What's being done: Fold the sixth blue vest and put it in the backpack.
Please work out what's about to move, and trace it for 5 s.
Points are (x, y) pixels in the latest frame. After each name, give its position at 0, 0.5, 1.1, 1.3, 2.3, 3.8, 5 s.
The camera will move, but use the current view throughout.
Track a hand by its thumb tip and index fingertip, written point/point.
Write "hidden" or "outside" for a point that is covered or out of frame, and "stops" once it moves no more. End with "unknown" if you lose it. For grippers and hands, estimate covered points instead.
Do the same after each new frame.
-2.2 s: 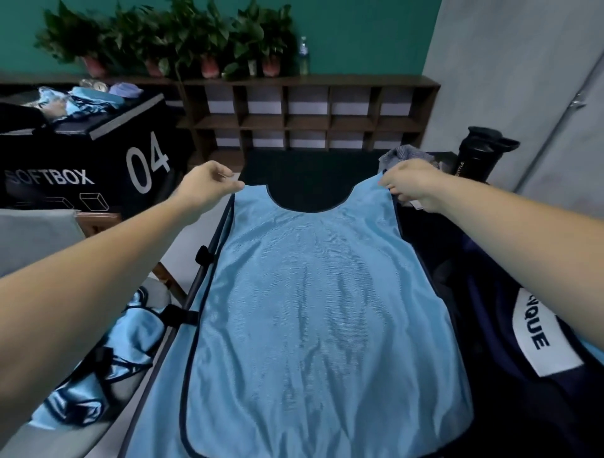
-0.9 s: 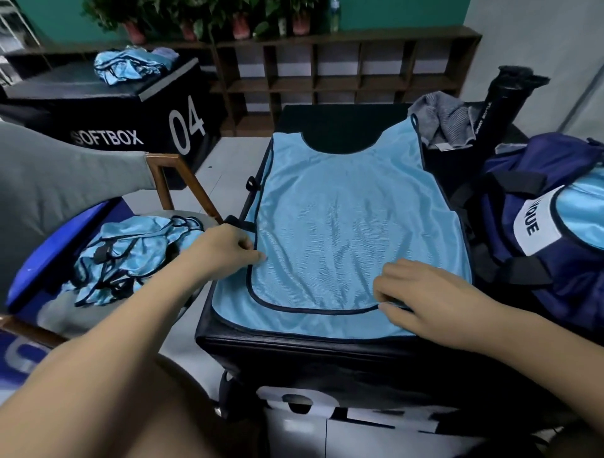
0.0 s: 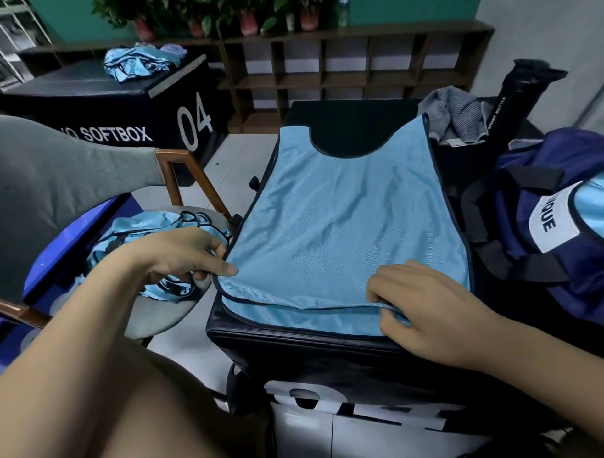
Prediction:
left hand: (239, 272)/(214, 270) (244, 266)/(220, 252) (310, 330)/(304, 317) (303, 329)/(300, 322) (312, 278)/(329, 243) (392, 282)/(406, 285) (417, 334)/(416, 330)
right hand: (389, 310)/(386, 308) (377, 341)/(372, 332) (384, 323)/(394, 327) (386, 320)/(397, 324) (421, 261)/(431, 228) (449, 353)/(462, 325) (495, 308)/(493, 310)

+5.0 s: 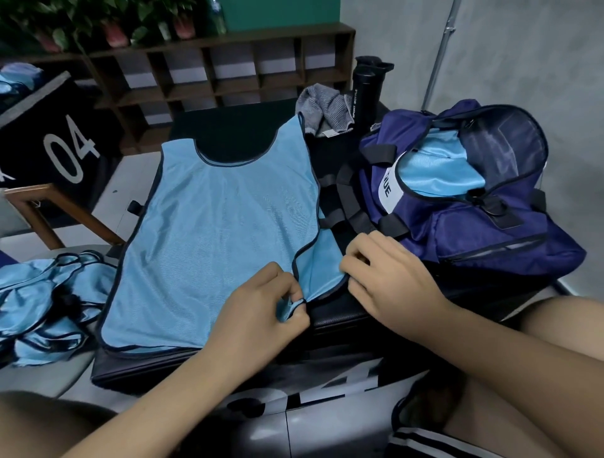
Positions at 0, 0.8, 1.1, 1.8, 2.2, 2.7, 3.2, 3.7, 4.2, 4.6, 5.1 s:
light blue vest with black trim: (228, 241) (237, 245) (240, 245) (235, 243) (238, 245) (241, 248) (247, 240) (250, 238) (251, 238) (252, 235) (249, 233)
left hand: (299, 312)/(296, 310) (325, 310)/(328, 296) (216, 277)/(217, 270) (124, 307)/(107, 309) (129, 309)/(108, 292) (184, 217)/(178, 209) (161, 148)/(159, 150) (170, 152)/(160, 158) (170, 147)/(159, 146) (181, 148)/(171, 152) (176, 138)/(167, 137)
right hand: (359, 271)/(357, 273) (366, 270)/(373, 274) (355, 282)/(360, 266) (351, 268)/(354, 263) (355, 285)/(352, 250) (295, 183)/(297, 175) (301, 124)/(308, 128) (293, 132)/(304, 123) (302, 123)/(303, 117) (296, 125)/(305, 118) (296, 118)/(297, 117)

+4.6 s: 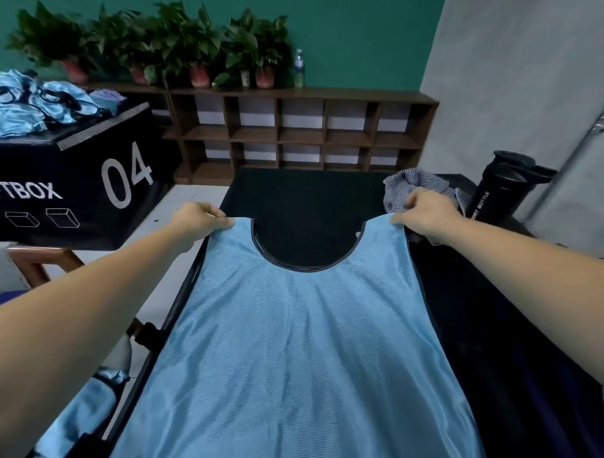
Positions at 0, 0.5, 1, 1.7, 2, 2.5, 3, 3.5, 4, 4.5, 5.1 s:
light blue vest with black trim: (302, 364) (301, 365) (291, 413) outside outside outside outside outside (307, 452) (325, 426) (338, 382)
left hand: (236, 223)/(223, 224) (234, 214)/(224, 211) (191, 201)/(180, 203) outside outside outside outside outside (188, 350)/(182, 337) (260, 285)/(260, 276) (299, 255)/(304, 246)
right hand: (393, 223)/(406, 215) (395, 214)/(398, 213) (413, 208)/(412, 202) outside outside outside outside outside outside outside outside

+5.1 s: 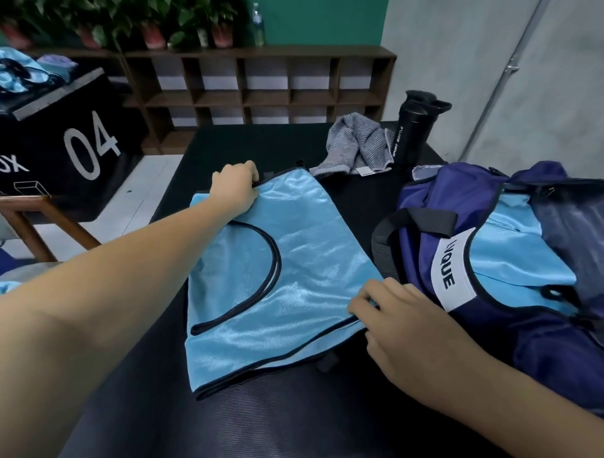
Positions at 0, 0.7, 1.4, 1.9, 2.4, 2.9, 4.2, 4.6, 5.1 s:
light blue vest with black trim: (278, 274) (277, 270) (266, 280) (256, 275) (255, 342) (259, 303) (255, 289) (263, 287) (256, 284)
left hand: (249, 189)/(253, 181) (295, 374)/(282, 348) (222, 389)/(219, 375) (206, 365)/(208, 353) (188, 338)/(184, 335) (200, 269)/(198, 269) (237, 284)/(245, 271) (236, 278)/(246, 240) (187, 244)/(186, 225)
right hand: (383, 339)/(364, 324) (392, 307)/(390, 311) (353, 373)/(351, 356) (352, 337)/(353, 335) (343, 321)/(332, 320) (316, 252)/(312, 240) (294, 274)/(296, 280) (296, 269)/(302, 235) (212, 291)/(232, 286)

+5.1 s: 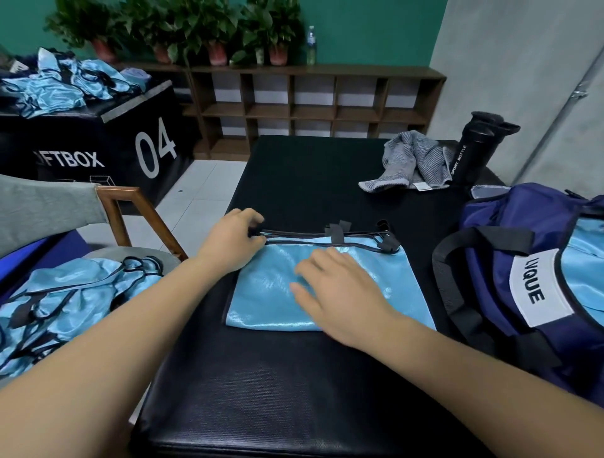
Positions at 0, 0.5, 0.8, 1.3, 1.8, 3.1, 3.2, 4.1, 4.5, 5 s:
light blue vest with black trim: (326, 281) (330, 284) (323, 284) (337, 283) (357, 288) (361, 283) (360, 284) (352, 283) (363, 302) (357, 314)
left hand: (261, 239)/(260, 223) (264, 246)/(258, 240) (259, 237)/(252, 229) (311, 215)/(319, 209) (362, 255)/(363, 242) (350, 283)/(361, 255) (352, 293)/(367, 268) (331, 327)/(328, 326) (321, 293)/(318, 300) (329, 285)/(324, 289)
right hand: (297, 281)/(308, 280) (258, 345)/(257, 320) (249, 307)/(246, 281) (339, 302)/(344, 250) (391, 306)/(388, 268) (394, 234)/(399, 208) (387, 246)/(383, 220) (379, 347)/(368, 304) (393, 305)/(402, 306) (388, 286)/(412, 308)

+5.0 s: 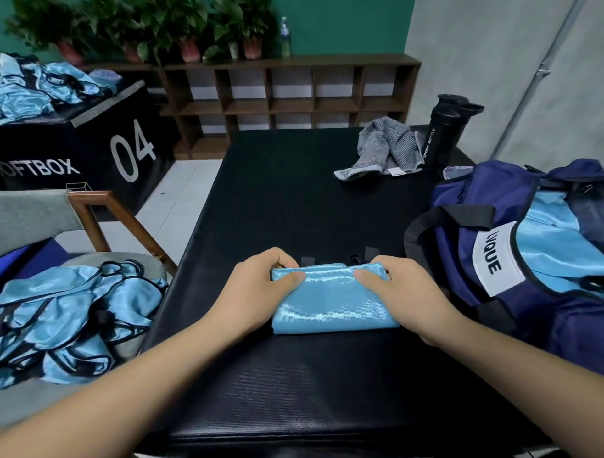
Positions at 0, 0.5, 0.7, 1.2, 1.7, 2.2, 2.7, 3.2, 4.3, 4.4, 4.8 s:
light blue vest with black trim: (330, 298) (330, 300) (333, 302) (332, 284) (602, 237) outside outside outside (596, 285) (596, 285) (563, 280)
navy purple backpack: (527, 255) (527, 255) (527, 255) (527, 255) (527, 255) (527, 255) (552, 298) (533, 297) (526, 292) stops
left hand: (301, 272)/(296, 277) (301, 271)/(277, 278) (301, 274)/(279, 280) (319, 240)/(306, 238) (550, 144)/(525, 137) (570, 271)/(574, 254) (582, 281)/(571, 280) (571, 274)/(569, 277) (599, 312)/(582, 283) outside/(585, 275) outside/(597, 280)
right hand: (358, 270)/(383, 289) (363, 278)/(389, 278) (365, 279)/(382, 256) (331, 275)/(324, 200) (567, 182)/(541, 153) outside (546, 251)/(536, 248) (559, 245)/(547, 241) outside outside outside

